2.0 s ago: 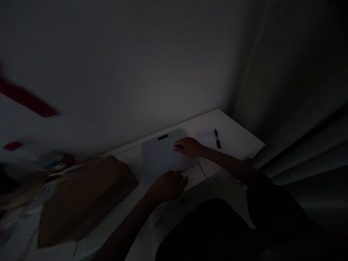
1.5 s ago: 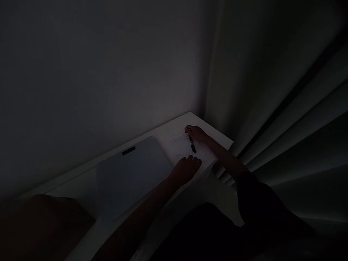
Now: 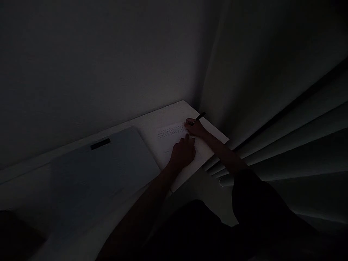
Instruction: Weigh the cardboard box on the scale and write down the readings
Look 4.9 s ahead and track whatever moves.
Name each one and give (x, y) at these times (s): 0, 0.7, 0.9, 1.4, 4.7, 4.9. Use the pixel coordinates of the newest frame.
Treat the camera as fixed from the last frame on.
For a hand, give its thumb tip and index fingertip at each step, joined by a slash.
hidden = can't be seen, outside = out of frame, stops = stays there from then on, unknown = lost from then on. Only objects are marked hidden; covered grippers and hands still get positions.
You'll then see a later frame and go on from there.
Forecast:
black pen: (197, 119) (196, 119) (196, 119) (196, 126) (181, 140) (181, 140)
right hand: (185, 123)/(189, 127) (185, 124)/(190, 126) (186, 124)/(190, 126) (182, 123)/(186, 124) outside outside

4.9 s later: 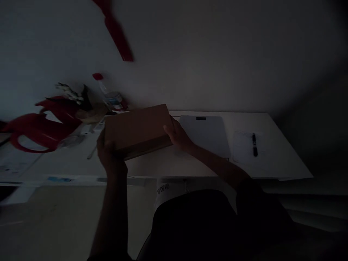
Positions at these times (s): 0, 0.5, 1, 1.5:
brown cardboard box: (138, 130) (188, 120) (205, 125) (206, 126)
left hand: (113, 143)/(104, 129) (168, 122)/(163, 110) (188, 127)/(183, 117) (189, 129)/(183, 118)
right hand: (163, 125)/(163, 113) (213, 118)/(211, 109) (228, 127)/(227, 118) (229, 128)/(227, 119)

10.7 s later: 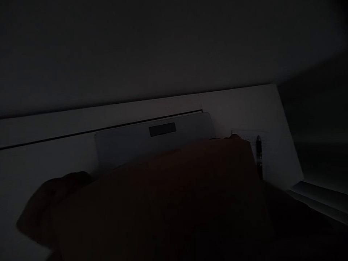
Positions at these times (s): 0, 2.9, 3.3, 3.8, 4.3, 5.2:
brown cardboard box: hidden (179, 190) (181, 197) (190, 224) (192, 233) (192, 248)

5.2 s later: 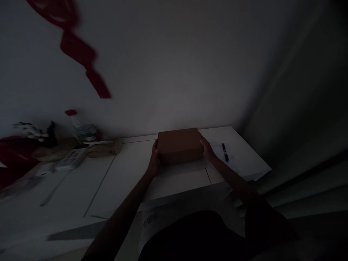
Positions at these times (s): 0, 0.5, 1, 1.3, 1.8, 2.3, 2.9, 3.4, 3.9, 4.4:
brown cardboard box: (180, 145) (140, 147) (102, 166) (98, 171) (100, 171) (101, 171) (161, 153) stops
black pen: (225, 152) (225, 152) (225, 152) (225, 152) (225, 152) (225, 152) (225, 152) (225, 152) (226, 152) (232, 135)
left hand: (156, 149)/(158, 140) (107, 154)/(113, 142) (66, 180)/(68, 169) (64, 187)/(61, 176) (69, 187)/(63, 177) (72, 188)/(55, 182) (158, 162)/(161, 154) (221, 172)/(229, 169) (223, 177)/(230, 174) (225, 179)/(229, 175)
right hand: (200, 139)/(196, 132) (162, 140)/(161, 128) (123, 160)/(124, 143) (119, 163)/(122, 147) (120, 161)/(124, 148) (127, 158)/(131, 145) (198, 138)/(198, 142) (224, 148)/(227, 146) (224, 149)/(222, 145) (224, 130)/(223, 137)

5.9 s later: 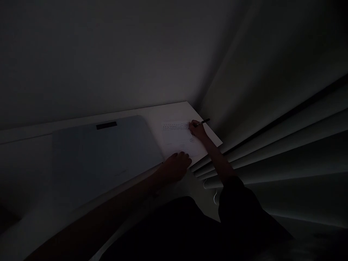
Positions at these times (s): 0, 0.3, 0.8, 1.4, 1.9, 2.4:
black pen: (200, 123) (201, 122) (200, 122) (193, 134) (182, 141) (180, 141)
left hand: (185, 167)/(187, 165) (185, 167)/(187, 164) (184, 166)/(187, 164) (185, 168)/(187, 165) (186, 168)/(187, 164) (182, 176)/(184, 167)
right hand: (189, 123)/(192, 128) (189, 123)/(192, 128) (190, 123)/(192, 128) (186, 127)/(187, 128) (181, 132)/(178, 130) (179, 134)/(174, 128)

